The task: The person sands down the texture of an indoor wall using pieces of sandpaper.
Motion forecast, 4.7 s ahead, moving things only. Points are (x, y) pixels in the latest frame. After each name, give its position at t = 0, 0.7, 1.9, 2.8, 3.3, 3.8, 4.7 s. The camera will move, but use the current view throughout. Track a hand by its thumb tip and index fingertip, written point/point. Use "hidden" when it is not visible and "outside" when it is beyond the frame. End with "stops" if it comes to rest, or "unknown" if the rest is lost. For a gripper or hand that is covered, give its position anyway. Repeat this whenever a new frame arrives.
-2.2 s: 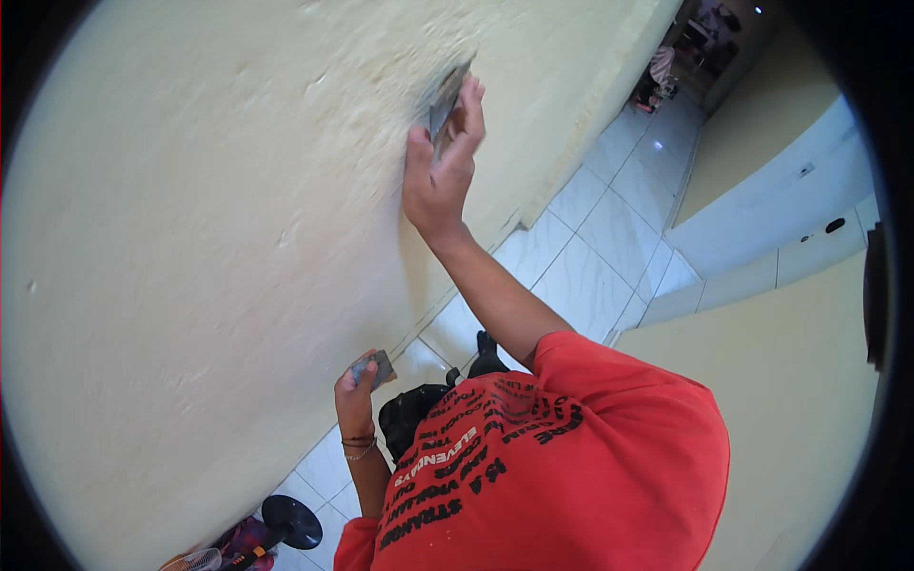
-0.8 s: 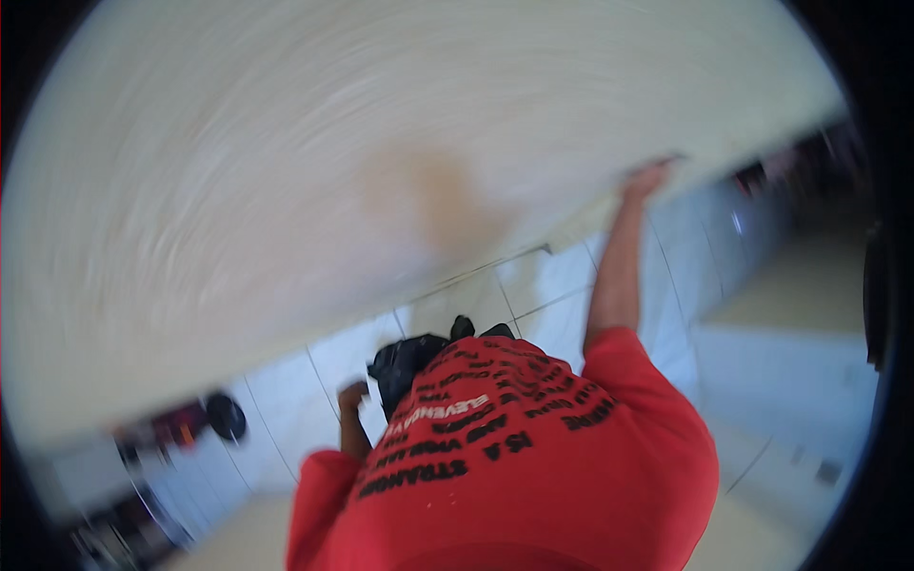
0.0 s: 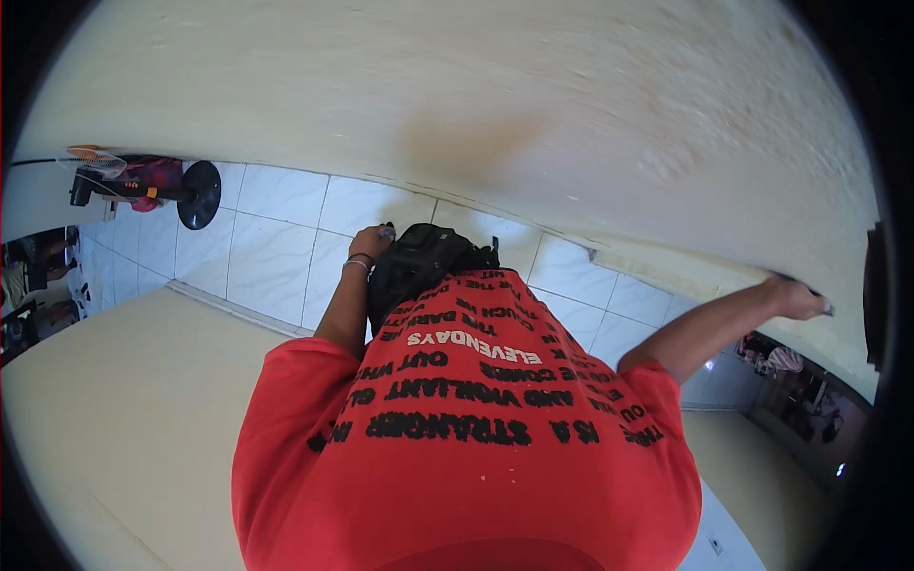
gray sandpaper piece with tan edge: (817, 300) (681, 184) (394, 103) (621, 208) (706, 227) (825, 271) (322, 2)
blue-gray sandpaper piece: (387, 230) (306, 187) (317, 160) (321, 155) (321, 159) (318, 158) (255, 159)
left hand: (389, 236)/(389, 233) (299, 176)/(311, 176) (308, 143)/(327, 139) (313, 142)/(331, 139) (317, 142)/(328, 145) (312, 141)/(324, 143) (242, 150)/(254, 147)
right hand: (824, 297)/(828, 289) (689, 174)/(733, 212) (372, 100)/(425, 76) (650, 219)/(651, 207) (830, 261)/(838, 266) (821, 263)/(829, 270) (294, 34)/outside

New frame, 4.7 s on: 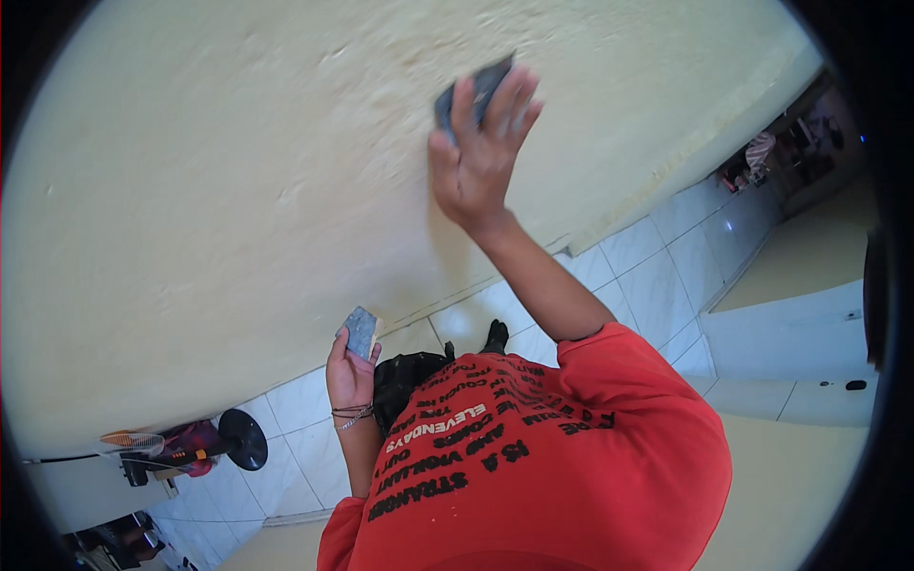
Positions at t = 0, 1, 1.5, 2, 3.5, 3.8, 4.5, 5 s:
gray sandpaper piece with tan edge: (473, 97) (405, 333) (516, 252) (617, 169) (536, 39) (402, 140) (706, 68) (698, 62)
blue-gray sandpaper piece: (360, 331) (398, 297) (454, 280) (479, 274) (381, 323) (382, 317) (462, 265) (477, 255)
left hand: (341, 330)/(349, 322) (388, 309)/(406, 304) (453, 280)/(445, 264) (478, 269)/(463, 253) (373, 322)/(376, 311) (374, 316)/(377, 305) (457, 260)/(456, 255) (472, 250)/(470, 245)
right hand: (440, 137)/(458, 81) (415, 297)/(391, 312) (523, 250)/(512, 251) (633, 159)/(623, 156) (503, 70)/(555, 32) (398, 166)/(409, 109) (712, 75)/(716, 69) (690, 60)/(710, 57)

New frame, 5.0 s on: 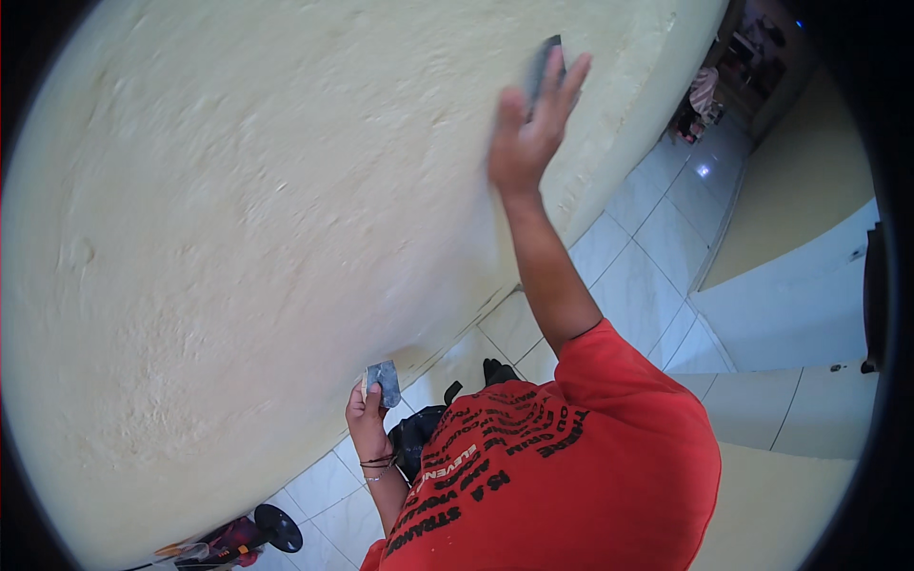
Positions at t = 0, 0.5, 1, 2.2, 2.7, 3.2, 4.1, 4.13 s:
gray sandpaper piece with tan edge: (544, 74) (332, 207) (510, 95) (343, 266) (610, 86) (387, 225) (587, 114) (579, 119)
blue-gray sandpaper piece: (381, 384) (374, 395) (367, 405) (351, 402) (381, 384) (365, 402) (377, 398) (377, 398)
right hand: (529, 81)/(565, 52) (323, 241)/(336, 174) (490, 109)/(523, 71) (330, 286)/(347, 232) (596, 86)/(607, 71) (371, 256)/(397, 205) (569, 119)/(582, 107) (564, 123)/(580, 110)

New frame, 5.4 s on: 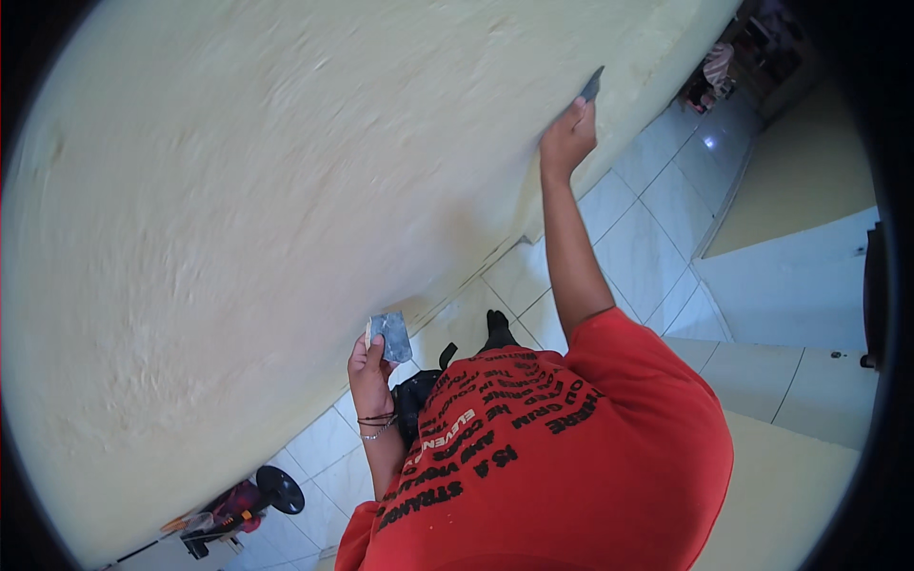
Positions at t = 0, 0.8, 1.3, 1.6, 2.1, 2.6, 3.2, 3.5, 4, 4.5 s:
gray sandpaper piece with tan edge: (591, 86) (357, 360) (391, 344) (398, 316) (415, 303) (414, 305) (364, 334) (357, 344) (340, 355) (358, 343)
blue-gray sandpaper piece: (390, 337) (360, 387) (383, 320) (512, 192) (571, 133) (577, 105) outside outside hidden hidden
left hand: (376, 336)/(380, 327) (331, 378)/(347, 363) (380, 352)/(391, 345) (389, 323)/(400, 319) (405, 312)/(417, 317) (404, 310)/(415, 314) (357, 344)/(366, 338) (350, 353)/(358, 350) (339, 364)/(347, 363) (353, 352)/(362, 349)
right hand: (576, 102)/(586, 92) (372, 359)/(373, 369) (404, 328)/(382, 326) (503, 202)/(492, 191) (564, 138)/(565, 127) (581, 116)/(586, 101) outside outside unknown

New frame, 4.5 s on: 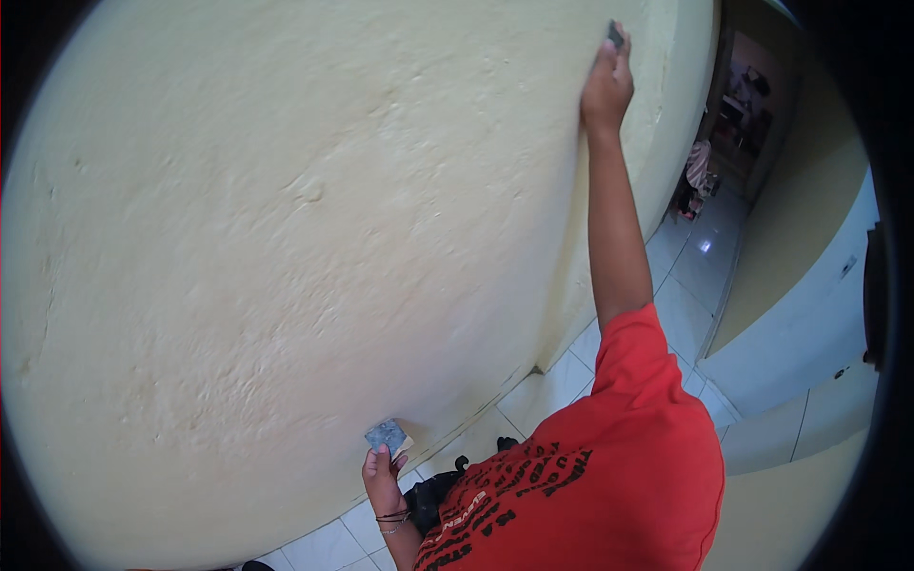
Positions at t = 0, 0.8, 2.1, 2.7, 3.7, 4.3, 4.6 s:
blue-gray sandpaper piece: (615, 37) (325, 376) outside outside hidden outside (274, 240)
right hand: (606, 48)/(612, 33) (346, 379)/(315, 390) outside outside outside (581, 4)/outside (298, 261)/(253, 237)

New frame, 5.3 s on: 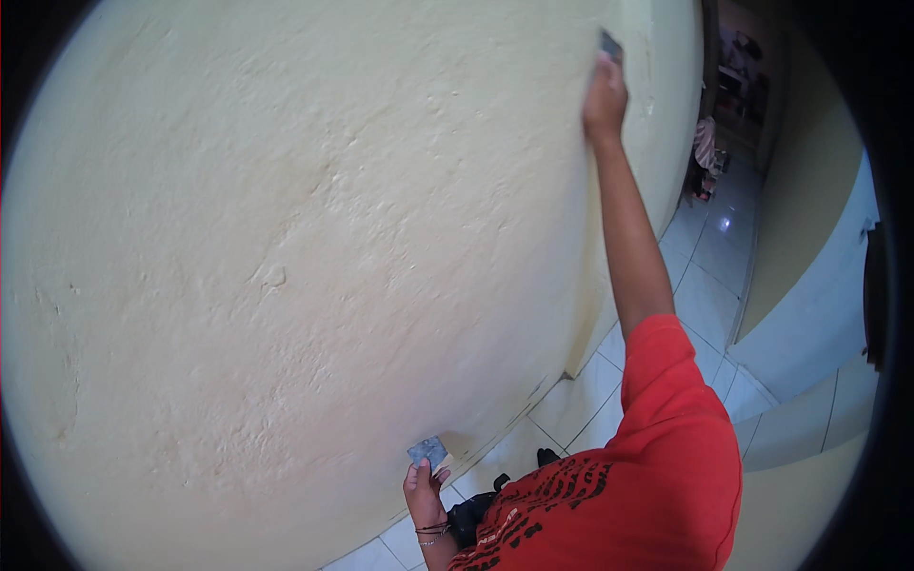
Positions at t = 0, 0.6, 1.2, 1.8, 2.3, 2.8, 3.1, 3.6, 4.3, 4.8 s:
gray sandpaper piece with tan edge: (427, 454) (430, 452) (441, 432) (439, 437) (417, 445) (453, 421) (472, 417) (457, 444) stops
blue-gray sandpaper piece: (610, 46) (279, 335) outside hidden hidden hidden outside outside outside outside
left hand: (422, 461)/(427, 456) (424, 459)/(431, 453) (434, 443)/(439, 432) (431, 442)/(435, 433) (423, 443)/(428, 436) (451, 419)/(456, 416) (465, 422)/(470, 419) (451, 451)/(458, 447) (446, 451)/(450, 461) (448, 452)/(456, 453)
right hand: (605, 57)/(611, 43) (304, 344)/(255, 340) unknown

